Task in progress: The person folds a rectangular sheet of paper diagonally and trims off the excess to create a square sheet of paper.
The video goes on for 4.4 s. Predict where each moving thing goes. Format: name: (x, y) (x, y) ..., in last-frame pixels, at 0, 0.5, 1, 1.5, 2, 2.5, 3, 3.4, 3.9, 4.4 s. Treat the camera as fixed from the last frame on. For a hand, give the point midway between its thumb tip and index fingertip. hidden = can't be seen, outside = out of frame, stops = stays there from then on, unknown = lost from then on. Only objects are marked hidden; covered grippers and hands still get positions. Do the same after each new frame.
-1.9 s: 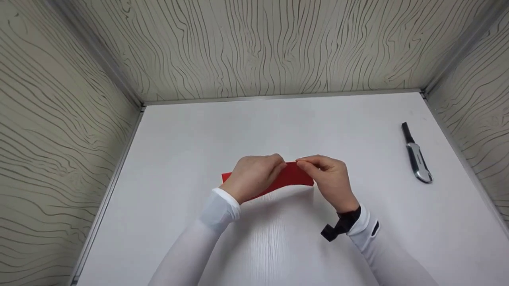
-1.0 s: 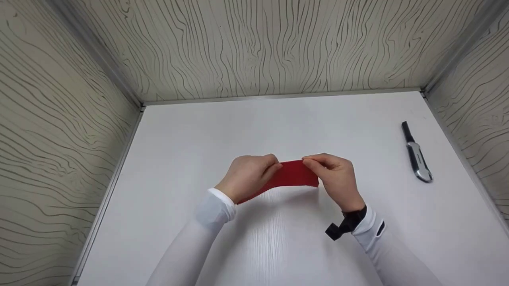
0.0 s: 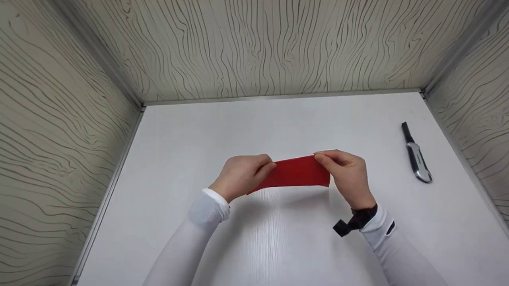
red sheet of paper: (286, 173) (292, 173) (298, 173) (300, 174) (301, 175) (294, 167) (281, 177) (280, 175) (280, 179) (281, 180)
left hand: (278, 177) (272, 177) (271, 178) (272, 179) (269, 179) (277, 158) (297, 173) (298, 173) (298, 174) (297, 177)
right hand: (321, 163) (331, 160) (339, 159) (342, 159) (342, 160) (323, 163) (300, 172) (303, 173) (300, 173) (299, 174)

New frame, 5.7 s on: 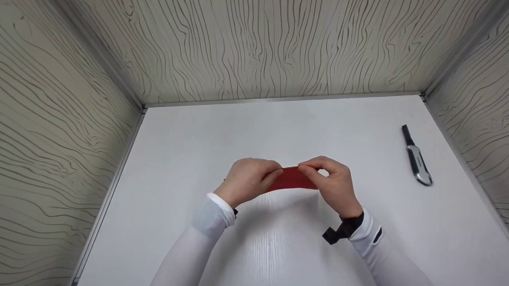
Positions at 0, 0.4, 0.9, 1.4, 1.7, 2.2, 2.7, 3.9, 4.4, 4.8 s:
red sheet of paper: (280, 181) (281, 181) (283, 179) (283, 179) (287, 179) (292, 178) (299, 176) (297, 177) (281, 183) (281, 182)
left hand: (287, 181) (289, 181) (282, 182) (278, 183) (274, 182) (270, 181) (265, 181) (260, 180) (253, 194) (260, 188)
right hand: (306, 174) (309, 174) (315, 172) (316, 173) (322, 170) (328, 168) (336, 166) (343, 156) (307, 198) (301, 204)

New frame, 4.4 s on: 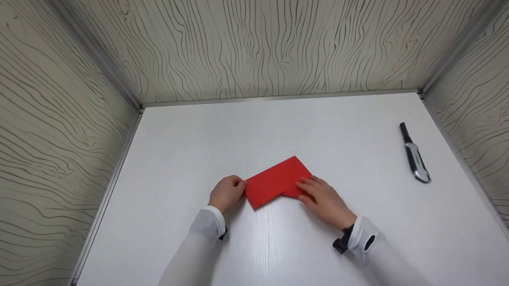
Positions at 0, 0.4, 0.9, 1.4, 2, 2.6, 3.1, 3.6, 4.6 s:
left hand: (251, 193) (259, 187) (288, 207) (284, 205) (280, 196) (278, 195) (275, 209) (278, 208) unknown
right hand: (306, 196) (300, 203) (303, 195) (303, 200) (294, 216) (283, 220) (290, 217) (304, 203) (414, 165)

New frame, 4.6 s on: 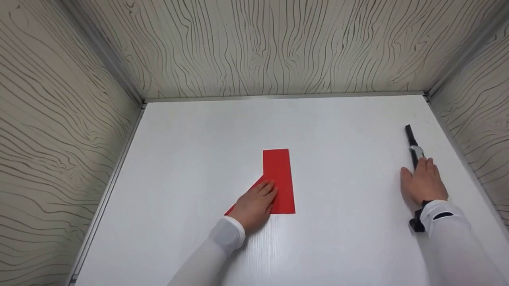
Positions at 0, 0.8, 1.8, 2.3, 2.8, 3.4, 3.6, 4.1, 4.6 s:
black and silver utility knife: (417, 155) (360, 156) (331, 177) (331, 177) (330, 177) (326, 178) (326, 180) (326, 188) (331, 190)
right hand: (419, 169) (368, 174) (350, 193) (343, 188) (340, 189) (336, 190) (335, 191) (330, 197) (335, 199)

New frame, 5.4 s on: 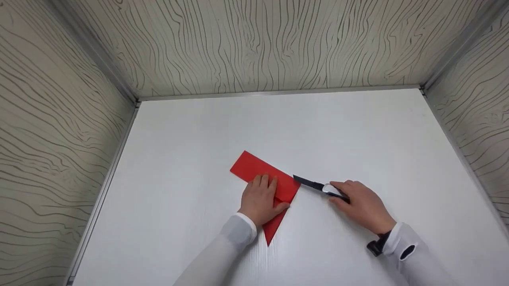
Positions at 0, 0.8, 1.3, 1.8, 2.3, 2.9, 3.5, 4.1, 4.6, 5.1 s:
black and silver utility knife: (330, 190) (333, 199) (322, 193) (322, 191) (322, 192) (321, 193) (321, 193) (322, 193) (325, 191) (320, 195)

